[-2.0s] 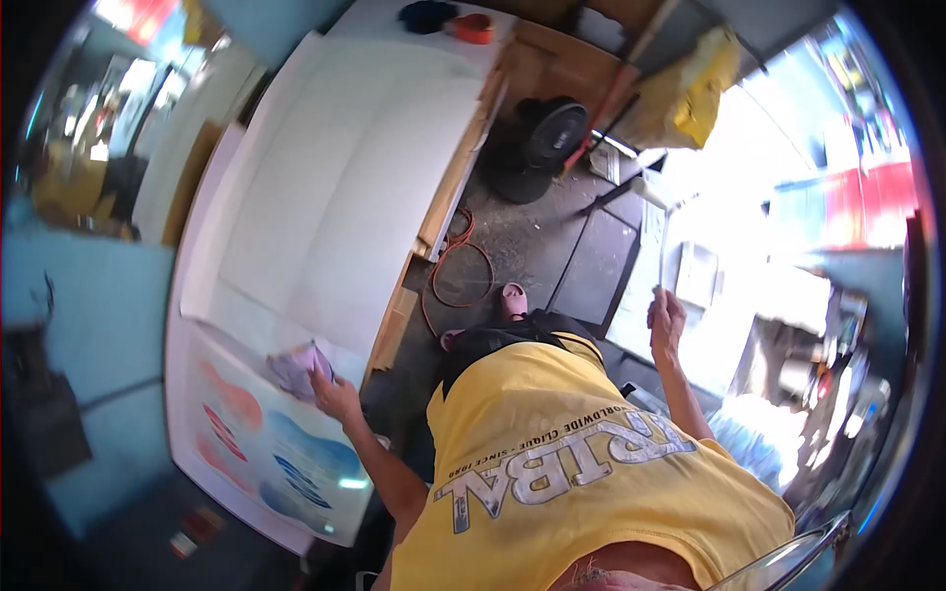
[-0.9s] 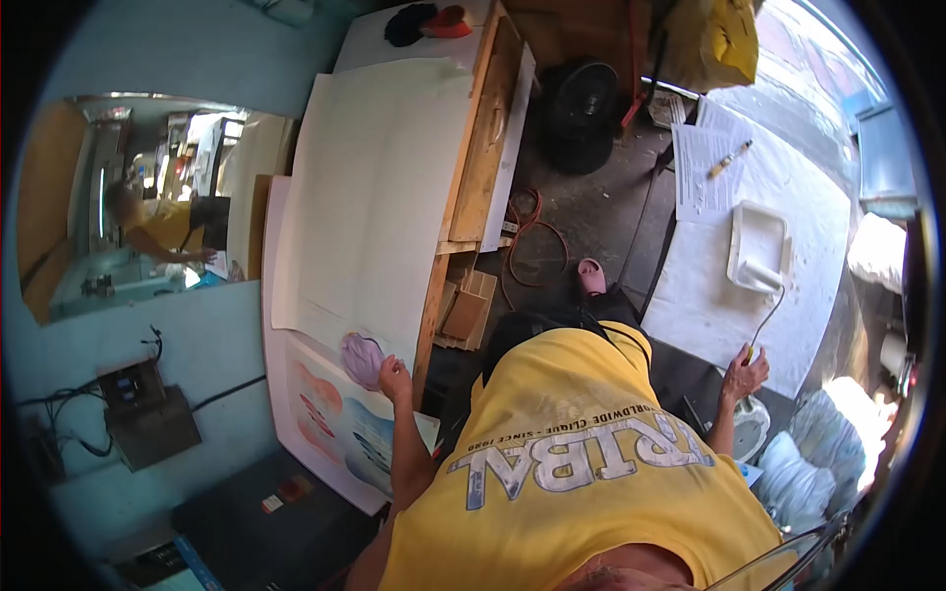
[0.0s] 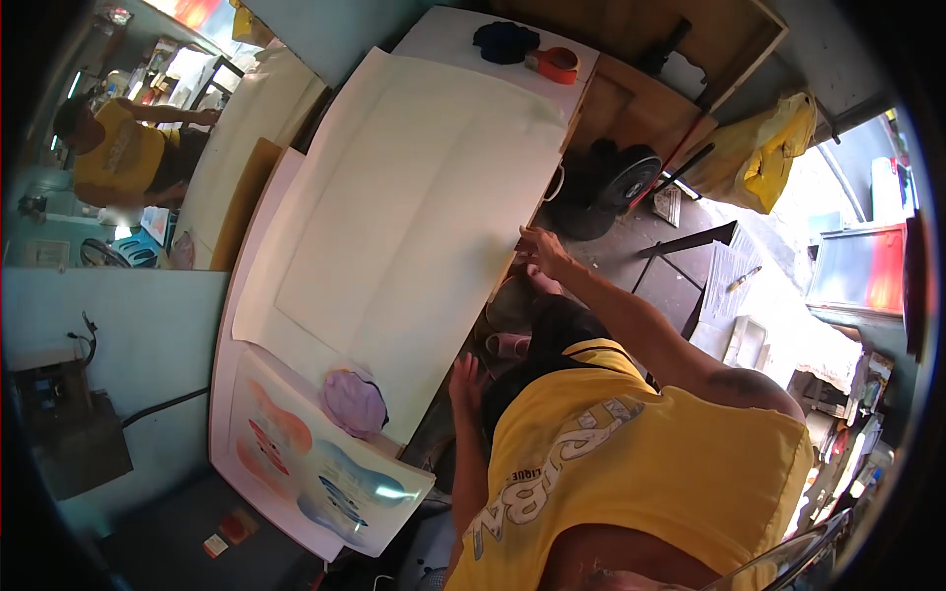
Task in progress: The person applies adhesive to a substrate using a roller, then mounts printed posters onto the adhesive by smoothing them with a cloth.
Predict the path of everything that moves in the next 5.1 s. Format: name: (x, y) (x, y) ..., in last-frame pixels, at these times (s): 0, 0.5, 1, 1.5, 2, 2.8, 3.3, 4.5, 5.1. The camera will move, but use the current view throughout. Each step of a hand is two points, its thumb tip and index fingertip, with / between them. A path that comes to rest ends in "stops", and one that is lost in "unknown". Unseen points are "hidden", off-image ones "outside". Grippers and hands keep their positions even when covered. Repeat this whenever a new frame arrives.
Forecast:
lilac, yellow and navy cloth pad: (353, 402) (353, 402) (353, 402) (353, 402) (353, 402) (353, 402) (353, 402) (305, 391) (463, 154)
poster with blue and orange shapes: (461, 244) (461, 244) (435, 236) (358, 206) (365, 214) (400, 240) (401, 261) (407, 257) (408, 249)
left hand: (452, 362)/(458, 353) (439, 364)/(454, 353) (399, 381)/(406, 361) (321, 268)/(303, 268) (371, 253)/(344, 242) (415, 282)/(388, 272) (418, 303)/(390, 295) (413, 314)/(385, 301) (425, 255)/(403, 240)
right hand: (521, 226)/(517, 231) (525, 231)/(518, 235) (497, 208)/(482, 205) (394, 168)/(368, 155) (392, 194)/(373, 182) (443, 232)/(419, 217) (446, 258)/(421, 241) (328, 390)/(312, 390) (459, 166)/(441, 149)

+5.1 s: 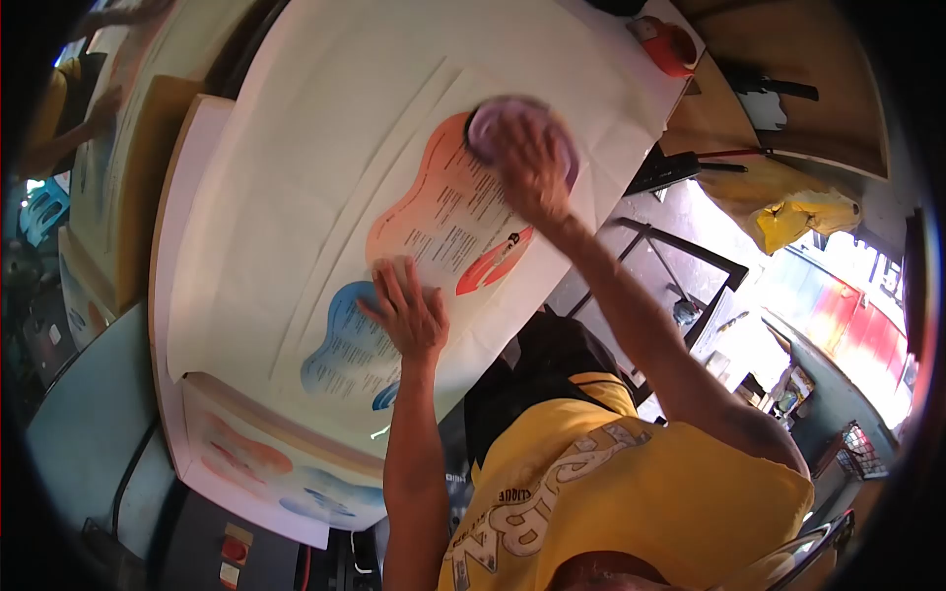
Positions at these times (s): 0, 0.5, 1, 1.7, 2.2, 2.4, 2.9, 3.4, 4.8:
lilac, yellow and navy cloth pad: (520, 140) (545, 103) (558, 139) (607, 113) (516, 245) (557, 145) (512, 215) (396, 408) (483, 291)
poster with blue and orange shapes: (411, 273) (411, 276) (414, 276) (413, 281) (400, 299) (396, 317) (395, 349) (387, 355) (405, 320)
left hand: (439, 289)/(406, 261) (438, 287)/(407, 260) (438, 288)/(404, 260) (435, 292)/(405, 264) (433, 295)/(398, 270) (427, 302)/(394, 278) (347, 380)/(323, 363) (344, 376)/(321, 362) (356, 423)/(332, 431)
right hand: (513, 164)/(494, 131) (530, 110)/(511, 83) (538, 154)/(528, 126) (591, 106)/(589, 82) (503, 237)/(486, 222) (548, 141)/(546, 120) (494, 214)/(484, 190) (380, 414)/(363, 403) (468, 286)/(453, 262)

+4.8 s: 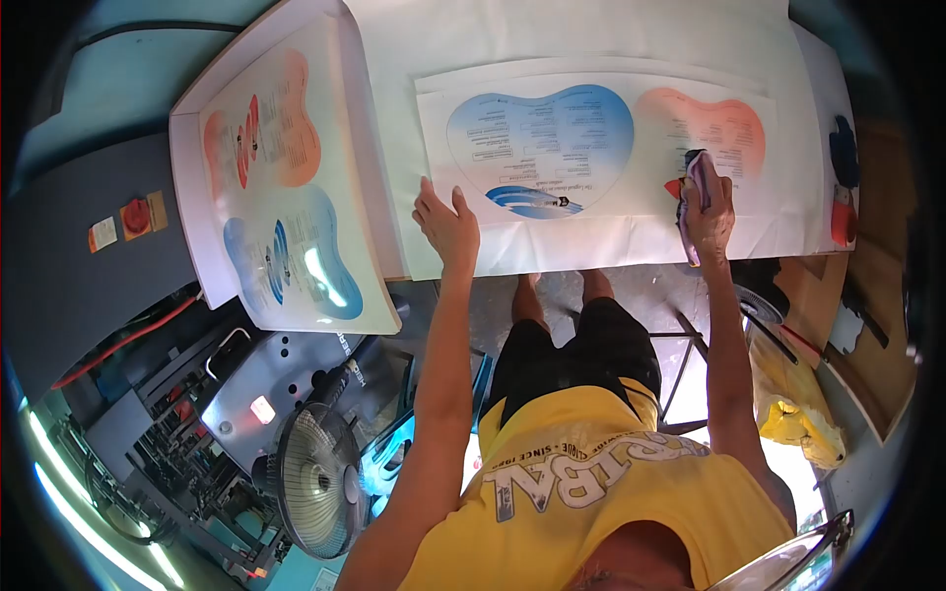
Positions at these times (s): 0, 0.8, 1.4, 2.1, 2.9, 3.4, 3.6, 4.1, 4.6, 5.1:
lilac, yellow and navy cloth pad: (693, 199) (660, 152) (642, 103) (693, 105) (726, 131) (734, 148) (785, 159) (647, 138) (603, 99) (557, 70)
poster with blue and orange shapes: (628, 155) (676, 113) (693, 97) (705, 93) (717, 86) (725, 92) (721, 98) (697, 80) (657, 78) (626, 92)
left hand: (457, 191)/(424, 175) (602, 211)/(604, 173) (600, 201)/(594, 164) stops
right hand: (692, 184)/(703, 159) (631, 162)/(622, 124) (619, 145)/(614, 111) (667, 114)/(663, 76) (708, 125)/(708, 102) (725, 138)/(723, 113) (775, 142)/(785, 133) (623, 140)/(611, 127) (582, 112)/(561, 101) (536, 84)/(512, 68)

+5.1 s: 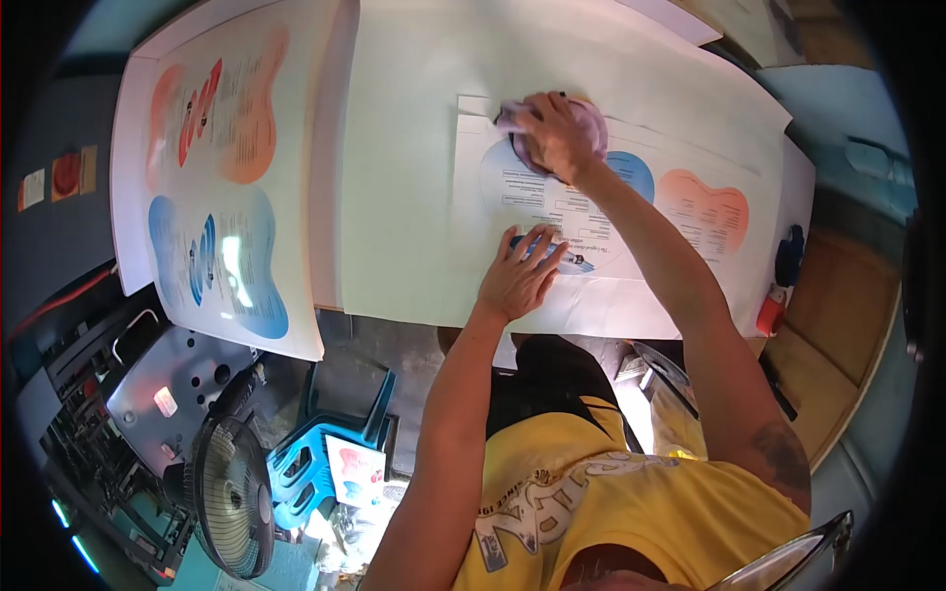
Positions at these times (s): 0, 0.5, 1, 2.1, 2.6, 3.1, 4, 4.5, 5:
lilac, yellow and navy cloth pad: (554, 134) (510, 124) (494, 162) (506, 221) (501, 197) (547, 244) (751, 274) (554, 215) (695, 216)
poster with blue and orange shapes: (639, 211) (635, 210) (634, 212) (633, 258) (638, 246) (659, 235) (679, 215) (679, 211) (691, 205)
left hand: (553, 273)/(565, 244) (554, 272)/(561, 243) (552, 274)/(559, 244) (508, 331)/(518, 318) (467, 146)/(470, 119) (499, 157)/(510, 114) (506, 157)/(504, 106) stops
right hand: (526, 141)/(509, 119) (481, 128)/(464, 113) (469, 170)/(456, 162) (498, 161)/(484, 158) (446, 205)/(455, 162) (518, 236)/(533, 204) (748, 260)/(760, 252) (512, 218)/(515, 198) (681, 208)/(689, 185)

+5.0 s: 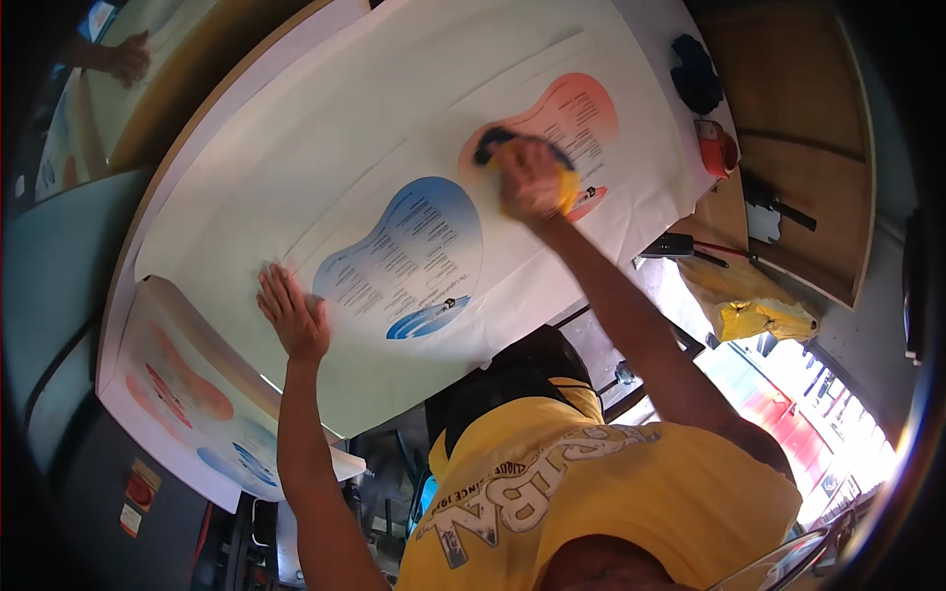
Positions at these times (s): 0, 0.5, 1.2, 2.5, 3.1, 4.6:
lilac, yellow and navy cloth pad: (528, 168) (632, 96) (498, 108) (376, 340) (279, 282) (634, 144)
left hand: (323, 298)/(284, 270) (321, 299)/(283, 270) (319, 300)/(280, 270) (412, 369)/(395, 357) (405, 370)/(382, 358) (384, 352)/(350, 353)
right hand: (508, 173)/(495, 147) (612, 83)/(618, 72) (479, 108)/(457, 81) (387, 366)/(350, 366) (261, 295)/(245, 293) (641, 107)/(647, 103)

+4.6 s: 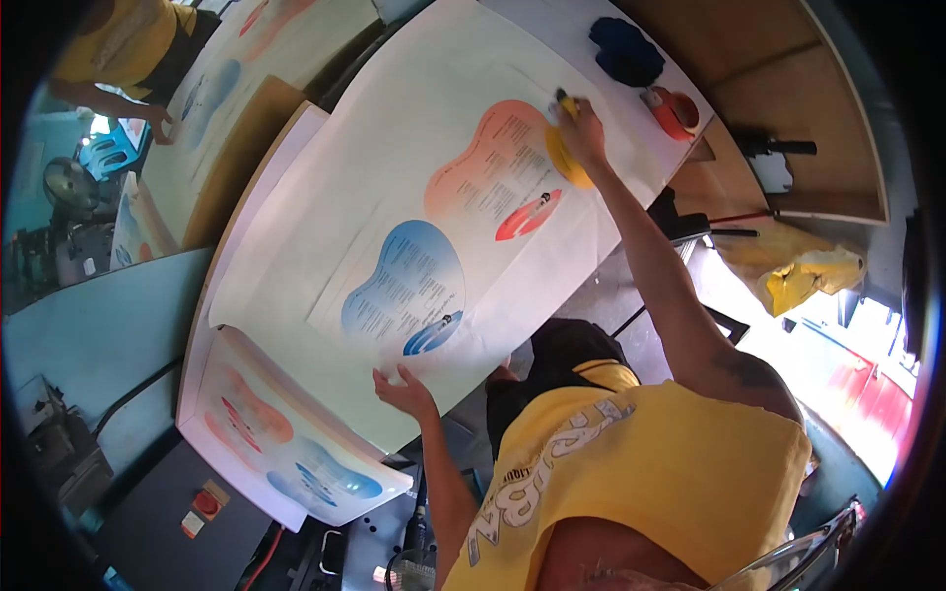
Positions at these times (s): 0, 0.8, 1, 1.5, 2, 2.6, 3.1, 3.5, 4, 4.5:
lilac, yellow and navy cloth pad: (569, 142) (542, 292) (505, 339) (587, 486) (547, 370) (588, 389) (605, 357) (589, 357) (585, 369) (408, 580)
poster with blue and orange shapes: (454, 236) (460, 207) (400, 265) (322, 307) (433, 300) (459, 287) (477, 351) (483, 365) (484, 364) (215, 491)
left hand: (400, 366)/(373, 369) (367, 346)/(374, 348) (279, 448)/(297, 415) (267, 483)/(254, 412) (304, 413)/(298, 384) (326, 406)/(329, 383) (280, 495)/(291, 482) (288, 524)/(297, 509) (291, 541)/(304, 529) (415, 560)/(345, 533)
right hand: (557, 107)/(569, 101) (501, 312)/(486, 282) (460, 346)/(455, 340) (683, 525)/(654, 505) (566, 344)/(542, 322) (625, 366)/(603, 348) (656, 329)/(638, 330) (634, 326)/(619, 329) (630, 336)/(610, 328) (368, 584)/(371, 588)

